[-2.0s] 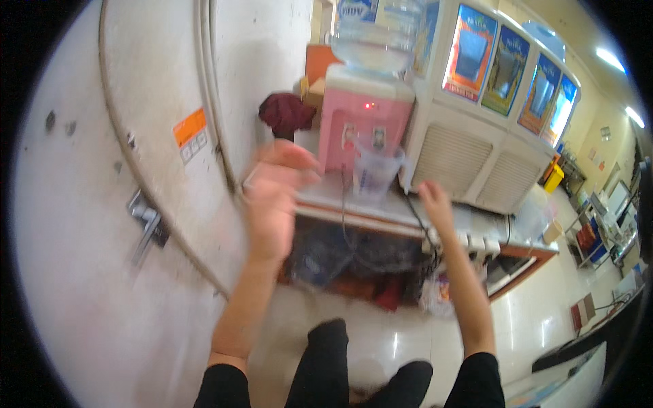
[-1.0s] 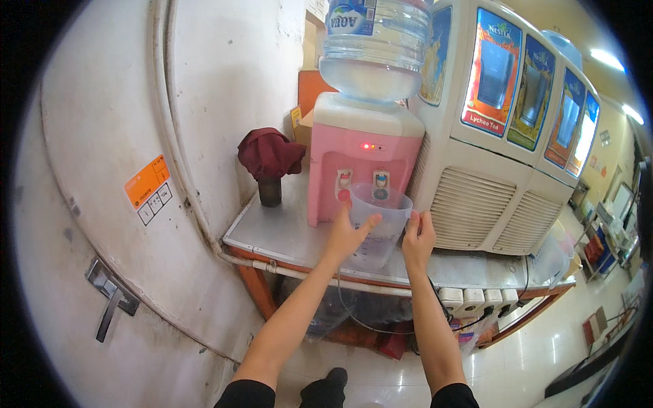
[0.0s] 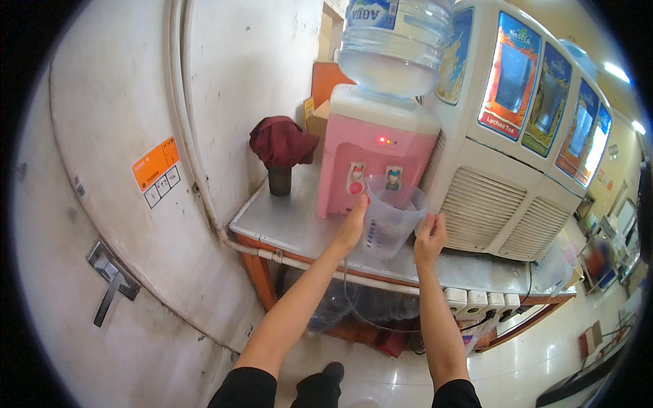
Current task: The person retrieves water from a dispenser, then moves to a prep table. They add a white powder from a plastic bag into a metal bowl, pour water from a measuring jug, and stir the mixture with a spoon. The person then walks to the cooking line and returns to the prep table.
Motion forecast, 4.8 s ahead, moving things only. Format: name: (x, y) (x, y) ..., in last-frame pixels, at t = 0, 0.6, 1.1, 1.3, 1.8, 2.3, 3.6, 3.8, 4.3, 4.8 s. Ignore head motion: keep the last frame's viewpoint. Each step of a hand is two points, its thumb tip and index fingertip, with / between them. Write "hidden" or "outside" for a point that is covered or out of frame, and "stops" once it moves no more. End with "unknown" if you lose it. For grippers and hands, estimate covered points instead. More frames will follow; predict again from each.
clear plastic measuring jug: (392, 216) (394, 216) (394, 223) (401, 231) (485, 291) (589, 333) (609, 309) (611, 302) (615, 283) (612, 272)
left hand: (362, 196)/(364, 194) (364, 196)/(369, 192) (377, 204)/(366, 196) (389, 223)/(378, 206) (500, 279)/(494, 255) (618, 287)/(613, 288) (604, 263)/(603, 266) (595, 257)/(594, 260) (589, 266)/(588, 270) (584, 268)/(583, 272)
right hand: (430, 213)/(429, 225) (433, 215)/(431, 226) (434, 218)/(432, 229) (443, 236)/(440, 246) (552, 311)/(545, 315) unknown

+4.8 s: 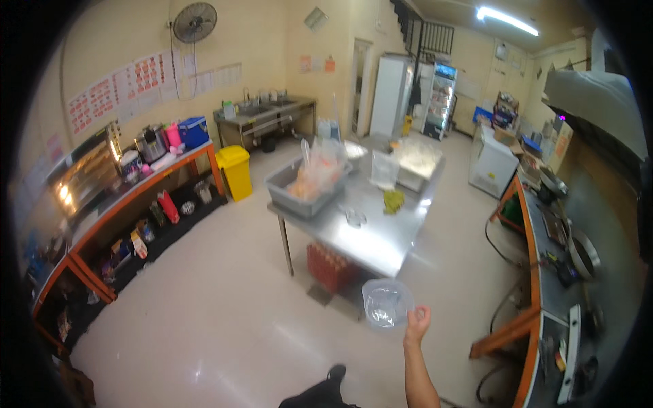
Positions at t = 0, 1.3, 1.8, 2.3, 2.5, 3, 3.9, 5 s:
clear plastic measuring jug: (387, 304) (331, 263) hidden hidden hidden hidden hidden hidden
black gas burner knob: hidden hidden (542, 257) (542, 257) (542, 257) (536, 272) (537, 264) hidden
left hand: outside (324, 281)/(324, 287) (418, 259)/(417, 265) (432, 236)/(430, 243) (440, 214)/(440, 218) (467, 211)/(464, 217) (479, 200)/(477, 203) (474, 205)/(471, 209)
right hand: (407, 314)/(416, 311) (438, 274)/(431, 276) (480, 266)/(476, 268) (501, 220)/(498, 221) (528, 257)/(528, 258) (536, 286)/(534, 284) (535, 279)/(533, 283) (564, 211)/(566, 213)

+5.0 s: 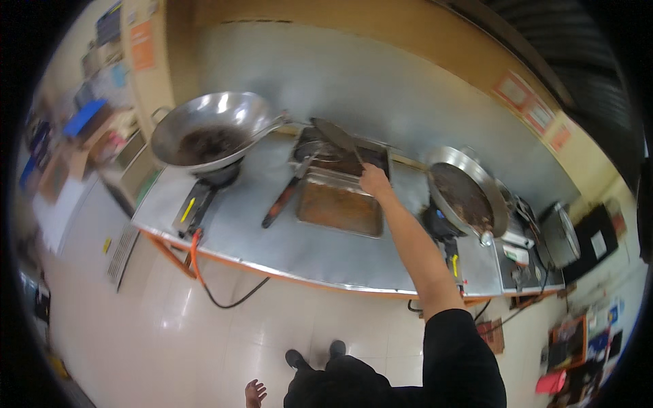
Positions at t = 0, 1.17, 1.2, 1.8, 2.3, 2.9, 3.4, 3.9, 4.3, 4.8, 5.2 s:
round mesh skimmer: (338, 138) (488, 219) (487, 218) (470, 174) (456, 171) (467, 183) (495, 192) (476, 181) (498, 197) (472, 211) (458, 183)
left hand: (253, 380)/(256, 379) (278, 367)/(279, 367) (278, 368)/(280, 368) (273, 367)/(276, 365) (267, 380)/(270, 379) (267, 360)/(270, 359) (276, 367)/(278, 366) (277, 358)/(279, 356) (272, 364)/(274, 362) (262, 373)/(266, 371) (261, 378)/(264, 376)
right hand: (362, 175)/(364, 169) (526, 244)/(520, 246) (524, 243)/(518, 245) (500, 215)/(495, 213) (499, 222)/(496, 212) (508, 234)/(506, 226) (518, 237)/(516, 228) (511, 238)/(509, 230) (523, 250)/(522, 241) (506, 240)/(501, 238) (490, 212)/(486, 213)

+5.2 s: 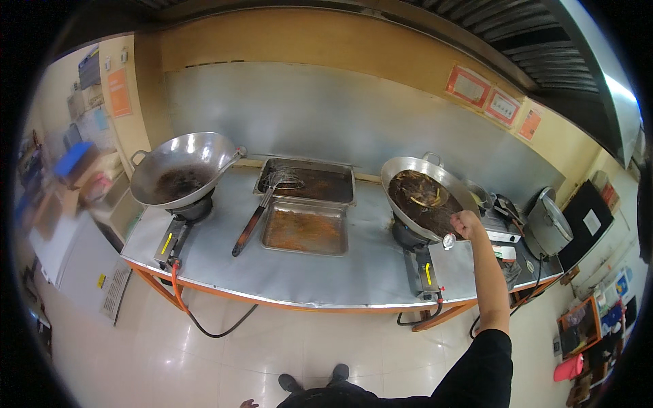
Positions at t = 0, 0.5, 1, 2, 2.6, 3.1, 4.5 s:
round mesh skimmer: (420, 191) (418, 179) (416, 180) (452, 168) (413, 156) (279, 185) hidden
left hand: (248, 400)/(252, 398) (252, 401)/(257, 400) (240, 394)/(246, 395) (264, 403)/(266, 402) (213, 396)/(216, 395) (142, 374)/(138, 369) unknown
right hand: (456, 214)/(452, 215) (456, 207)/(453, 203) (468, 229)/(465, 220) (496, 223)/(494, 216) (448, 214)/(443, 210) (287, 218)/(295, 208) (42, 290)/(44, 292)

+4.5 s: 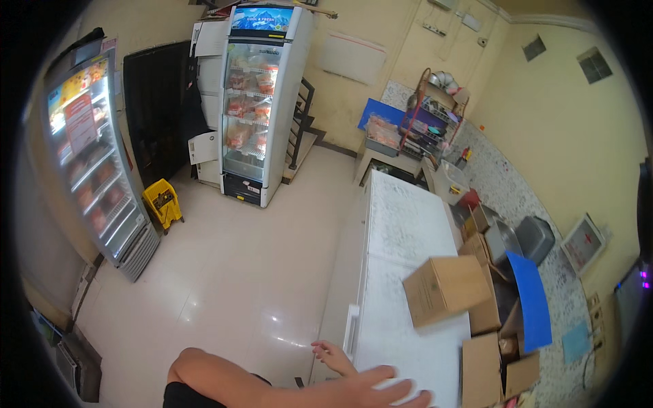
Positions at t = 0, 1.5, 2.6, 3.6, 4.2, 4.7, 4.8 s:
slotted metal spatula: hidden hidden (459, 165) (457, 166) (471, 146) (426, 164) (415, 162)
left hand: outside (349, 162)/(346, 168) (386, 153)/(381, 157) (390, 156)/(390, 158) (405, 144)/(405, 144) (406, 148)/(405, 151) (394, 150)/(391, 153)
right hand: (316, 349)/(313, 344) (386, 159)/(385, 161) (388, 159)/(384, 161) (454, 160)/(454, 163) (468, 133)/(468, 135) (422, 139)/(424, 143) (408, 141)/(409, 146)

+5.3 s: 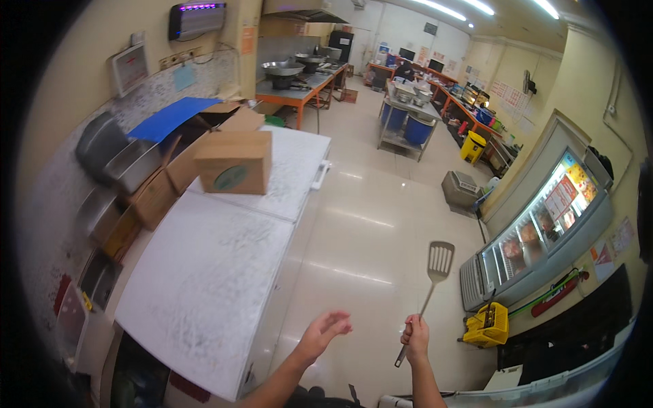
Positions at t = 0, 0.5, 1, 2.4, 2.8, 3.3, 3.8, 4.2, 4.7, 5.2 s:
slotted metal spatula: (436, 275) (423, 335) hidden (432, 123) (423, 109) stops
left hand: (342, 323)/(346, 316) (443, 115)/(461, 117) (465, 179)/(467, 183) (445, 143)/(446, 146) (448, 133)/(448, 137) (453, 127)/(452, 128) (445, 116)/(445, 118) (439, 120)/(439, 123) (440, 106)/(439, 108) (438, 106)/(437, 107)
right hand: (416, 315)/(409, 323) (410, 346)/(406, 350) (439, 256)/(436, 258) (437, 122)/(437, 124) (446, 131)/(444, 131) (455, 128)/(455, 128) (454, 119)/(453, 121) (444, 118)/(445, 119) (437, 98)/(436, 100) (399, 87)/(397, 87)

